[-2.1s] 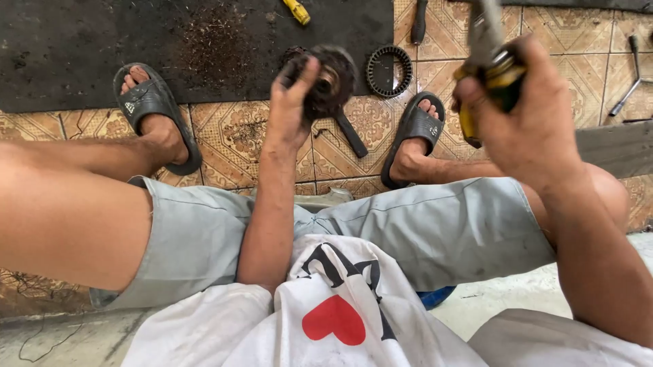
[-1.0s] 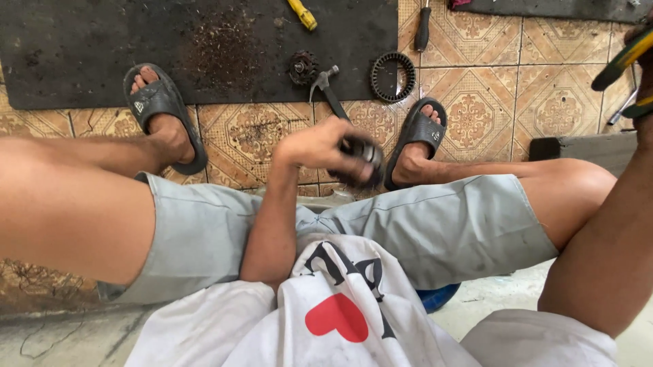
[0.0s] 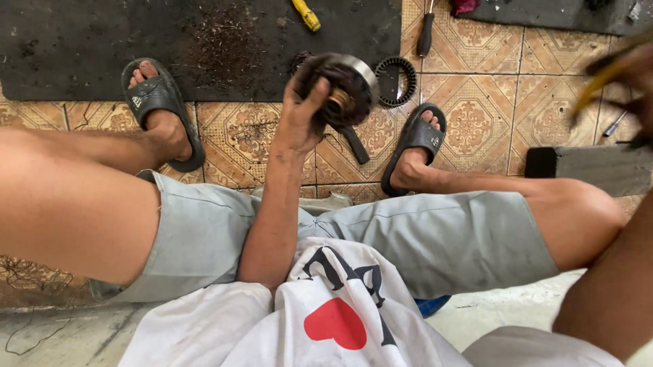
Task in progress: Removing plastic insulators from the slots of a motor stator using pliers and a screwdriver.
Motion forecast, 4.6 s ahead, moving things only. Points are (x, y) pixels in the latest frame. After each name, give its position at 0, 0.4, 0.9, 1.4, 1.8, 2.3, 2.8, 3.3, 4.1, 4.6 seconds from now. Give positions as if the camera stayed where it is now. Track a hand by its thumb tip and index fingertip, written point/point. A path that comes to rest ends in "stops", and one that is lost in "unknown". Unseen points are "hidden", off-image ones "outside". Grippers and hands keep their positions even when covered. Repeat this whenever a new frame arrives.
round copper-wound motor stator: (340, 90) (353, 94) (363, 103) (353, 94) (355, 102) (357, 97) (363, 110) (388, 133) (349, 113) (351, 116)
pliers with yellow and green handles: hidden (458, 118) (430, 110) (446, 105) (434, 108) (436, 113) (420, 108) (499, 53) (416, 128) (422, 127)
left hand: (325, 89)/(329, 62) (341, 95)/(339, 63) (360, 106)/(356, 74) (339, 98)/(333, 63) (345, 102)/(344, 69) (347, 100)/(341, 66) (356, 119)/(351, 86) (390, 157)/(390, 114) (326, 93)/(344, 73) (326, 99)/(339, 75)

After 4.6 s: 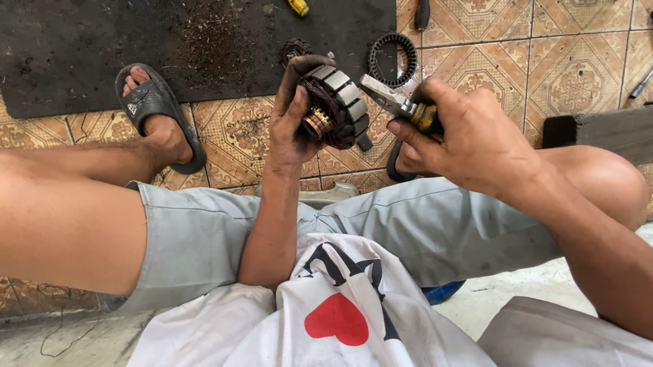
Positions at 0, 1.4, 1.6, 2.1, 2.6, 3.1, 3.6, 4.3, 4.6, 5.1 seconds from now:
round copper-wound motor stator: (334, 106) (305, 120) (306, 124) (331, 158) (324, 82) (321, 92) (351, 109) (320, 105) (327, 107) (333, 106)
pliers with yellow and green handles: (413, 112) (383, 131) (381, 131) (428, 85) (477, 70) (504, 43) (583, 22) (402, 115) stops
left hand: (304, 91)/(318, 63) (305, 83)/(344, 82) (299, 81)/(334, 86) (323, 125)/(353, 123) (308, 56)/(320, 54) (302, 86)/(315, 60) (339, 92)/(350, 74) (292, 74)/(315, 65) (302, 71)/(324, 66) (299, 84)/(317, 65)
right hand: (393, 129)/(418, 113) (358, 147)/(389, 139) (359, 147)/(390, 141) (402, 96)/(418, 93) (447, 70)/(461, 75) (483, 29)/(491, 32) (533, 34)/(529, 28) (393, 137)/(403, 126) (393, 132)/(413, 114) (385, 121)/(410, 116)

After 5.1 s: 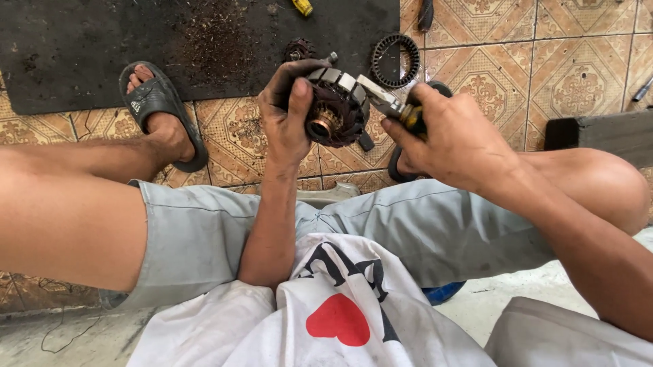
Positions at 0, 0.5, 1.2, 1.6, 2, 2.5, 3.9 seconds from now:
round copper-wound motor stator: (335, 107) (329, 104) (340, 100) (342, 102) (331, 105) (361, 124) (349, 126)
pliers with yellow and green handles: (403, 111) (398, 104) (387, 127) (387, 118) (400, 109) (458, 82) (540, 42)
left hand: (301, 85)/(319, 66) (296, 80)/(321, 65) (314, 92)/(355, 75) (323, 81)/(363, 76) (286, 88)/(332, 63) (380, 155)/(383, 97) (360, 167)/(371, 101)
right hand: (387, 122)/(412, 117) (380, 114)/(409, 107) (369, 138)/(394, 127) (367, 133)/(392, 121) (371, 117)/(399, 110) (428, 88)/(460, 88) outside/(531, 32)

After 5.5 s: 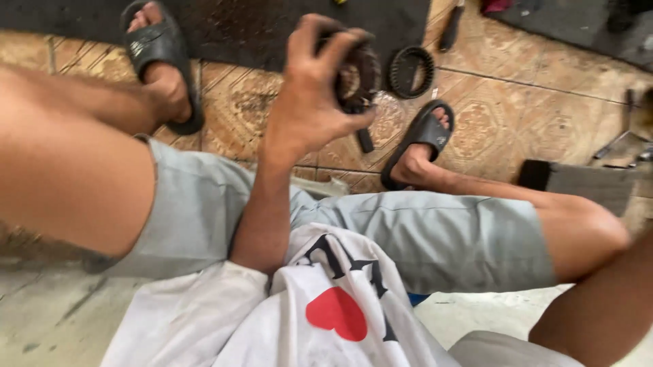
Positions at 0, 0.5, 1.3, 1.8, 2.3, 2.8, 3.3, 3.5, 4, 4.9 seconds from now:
round copper-wound motor stator: (352, 74) (353, 78) (370, 111) (375, 117) (388, 121) (357, 74) (375, 122) (375, 114) (349, 78) (379, 96)
pliers with yellow and green handles: hidden (470, 124) (443, 111) (440, 120) (447, 135) (430, 157) (511, 104) (518, 92) (481, 133) (607, 94)
left hand: (373, 111)/(365, 40) (337, 45)/(378, 53) (355, 71)/(401, 92) (362, 94)/(396, 95) (403, 148)/(402, 113) (348, 47)/(364, 70) (379, 104)/(393, 104) (362, 79)/(396, 88) (317, 44)/(379, 51) (360, 76)/(391, 75)

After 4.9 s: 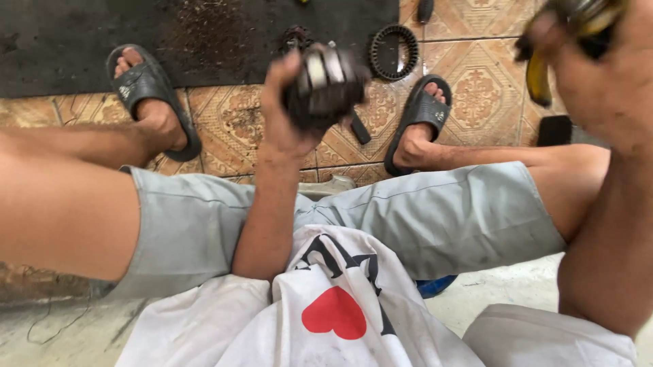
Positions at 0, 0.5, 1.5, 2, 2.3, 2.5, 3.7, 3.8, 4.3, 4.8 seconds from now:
round copper-wound motor stator: (324, 87) (316, 79) (316, 85) (331, 90) (322, 86) (326, 88) (331, 94) (333, 96) (337, 99) (334, 87)
pliers with yellow and green handles: (582, 25) (409, 103) (422, 85) (408, 93) (407, 90) (412, 90) (408, 93) (408, 92) (413, 84) (412, 79)
left hand: (297, 71)/(333, 61) (287, 44)/(334, 46) (293, 56)/(317, 52) (319, 68)/(334, 59) (299, 60)/(324, 57) (308, 65)/(328, 59) (317, 65)/(339, 63) (310, 59)/(345, 64) (308, 52)/(366, 71) (309, 70)/(329, 58)
right hand: (531, 29)/(563, 20) (396, 130)/(414, 124) (400, 103)/(434, 85) (396, 109)/(419, 92) (393, 105)/(423, 92) (394, 112)/(421, 97) (394, 107)/(422, 86) (394, 106)/(425, 84) (405, 91)/(437, 80) (415, 88)/(437, 73)

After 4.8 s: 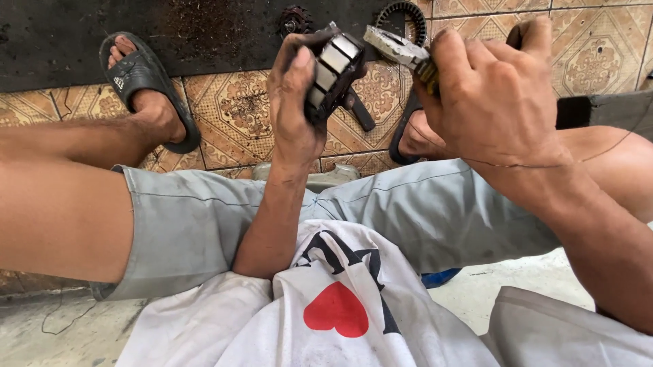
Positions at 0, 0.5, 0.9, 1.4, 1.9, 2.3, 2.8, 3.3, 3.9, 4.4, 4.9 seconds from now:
round copper-wound motor stator: (333, 74) (340, 87) (220, 50) (213, 46) (303, 65) (316, 77) (321, 76) (318, 67) (340, 74) (330, 47) (283, 49)
pliers with yellow and green handles: (419, 62) (417, 68) (438, 145) (546, 71) (397, 98) (411, 95) (409, 91) (403, 76) (414, 85) (435, 81) (459, 77)
left hand: (304, 57)/(326, 42) (314, 70)/(336, 50) (174, 43)/(220, 16) (165, 42)/(209, 17) (274, 50)/(297, 27) (302, 76)/(316, 27) (311, 67)/(326, 29) (313, 71)/(315, 43) (374, 88)/(342, 55) (358, 77)/(321, 28) (221, 22)/(303, 13)
right hand: (423, 72)/(448, 55) (410, 74)/(439, 58) (427, 158)/(459, 149) (541, 99)/(535, 82) (393, 126)/(397, 115) (399, 121)/(422, 110) (394, 127)/(425, 85) (390, 103)/(418, 67) (399, 113)/(432, 66) (410, 108)/(451, 60) (431, 92)/(478, 46)

